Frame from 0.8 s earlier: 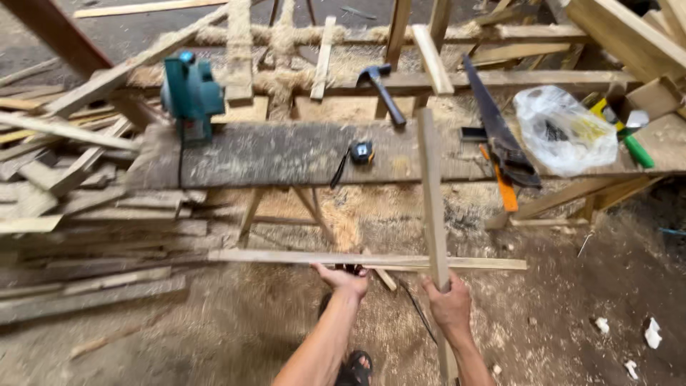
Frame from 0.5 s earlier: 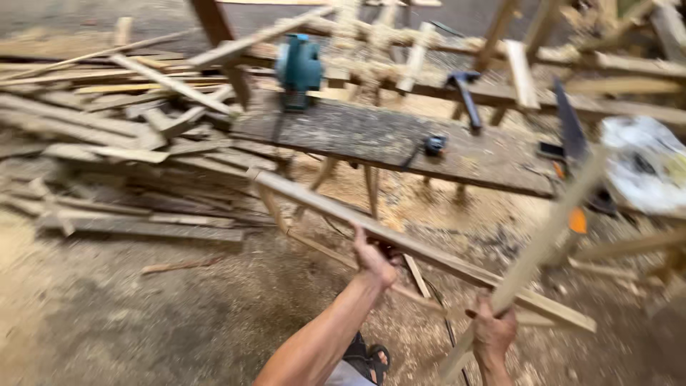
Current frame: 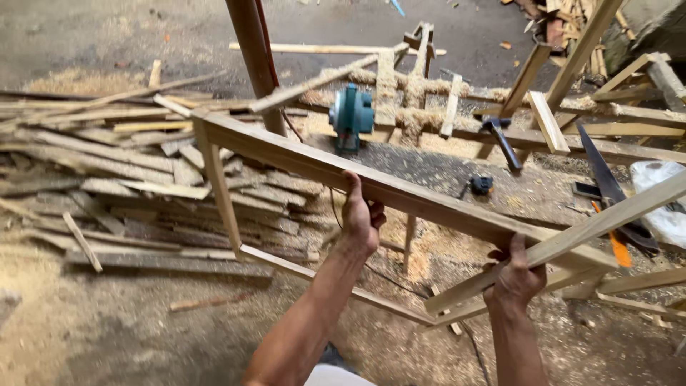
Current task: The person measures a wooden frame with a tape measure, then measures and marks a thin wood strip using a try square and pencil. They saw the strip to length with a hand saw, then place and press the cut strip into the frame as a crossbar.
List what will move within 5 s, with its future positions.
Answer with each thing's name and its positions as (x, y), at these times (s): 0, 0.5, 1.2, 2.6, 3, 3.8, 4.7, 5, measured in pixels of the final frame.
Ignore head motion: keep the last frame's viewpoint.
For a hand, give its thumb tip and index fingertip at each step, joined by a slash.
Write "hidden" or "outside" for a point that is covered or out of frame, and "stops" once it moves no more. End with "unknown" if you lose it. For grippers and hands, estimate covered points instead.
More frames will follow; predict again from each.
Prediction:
rectangular wooden frame: (402, 195) (405, 49) outside outside outside outside (489, 38) outside
thin wood strip: (563, 242) (578, 129) outside outside outside (539, 20) (579, 74) (525, 52)
teal electric planer: (352, 115) (352, 115) (352, 115) (352, 115) (352, 115) (391, 153) (481, 172) (452, 117)
left hand: (343, 174)/(369, 193) (326, 20)/(347, 37) outside outside (384, 25)/(376, 47) (425, 147)/(424, 145) (477, 177)/(467, 171) (438, 94)/(451, 87)
right hand: (518, 236)/(520, 239) (541, 111)/(549, 111) outside outside outside (498, 2)/(503, 6) (528, 65)/(516, 69) (521, 21)/(523, 23)

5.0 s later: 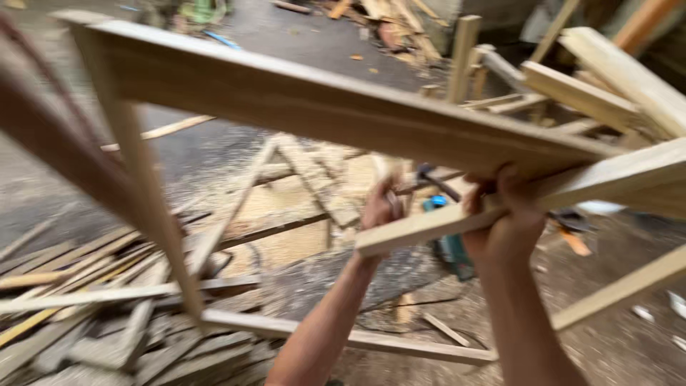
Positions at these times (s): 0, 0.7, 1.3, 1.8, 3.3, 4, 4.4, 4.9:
rectangular wooden frame: (439, 134) (371, 75) (426, 53) (434, 35) (428, 32) (435, 30) (429, 30) (426, 29)
thin wood strip: (531, 198) (499, 99) (511, 78) (521, 79) (406, 170) (411, 168) (407, 169) (404, 170)
left hand: (398, 200)/(400, 182) (275, 81)/(289, 97) (304, 47)/(301, 63) (441, 56)/(406, 18) (438, 48)/(414, 11) (439, 80)/(417, 4) (431, 75)/outside (431, 82)/outside
right hand: (510, 168)/(503, 161) (414, 96)/(414, 93) (461, 70)/(461, 84) (479, 112)/(461, 126) (388, 145)/(397, 152) (393, 142)/(400, 149) (387, 143)/(395, 149) (384, 144)/(392, 150)

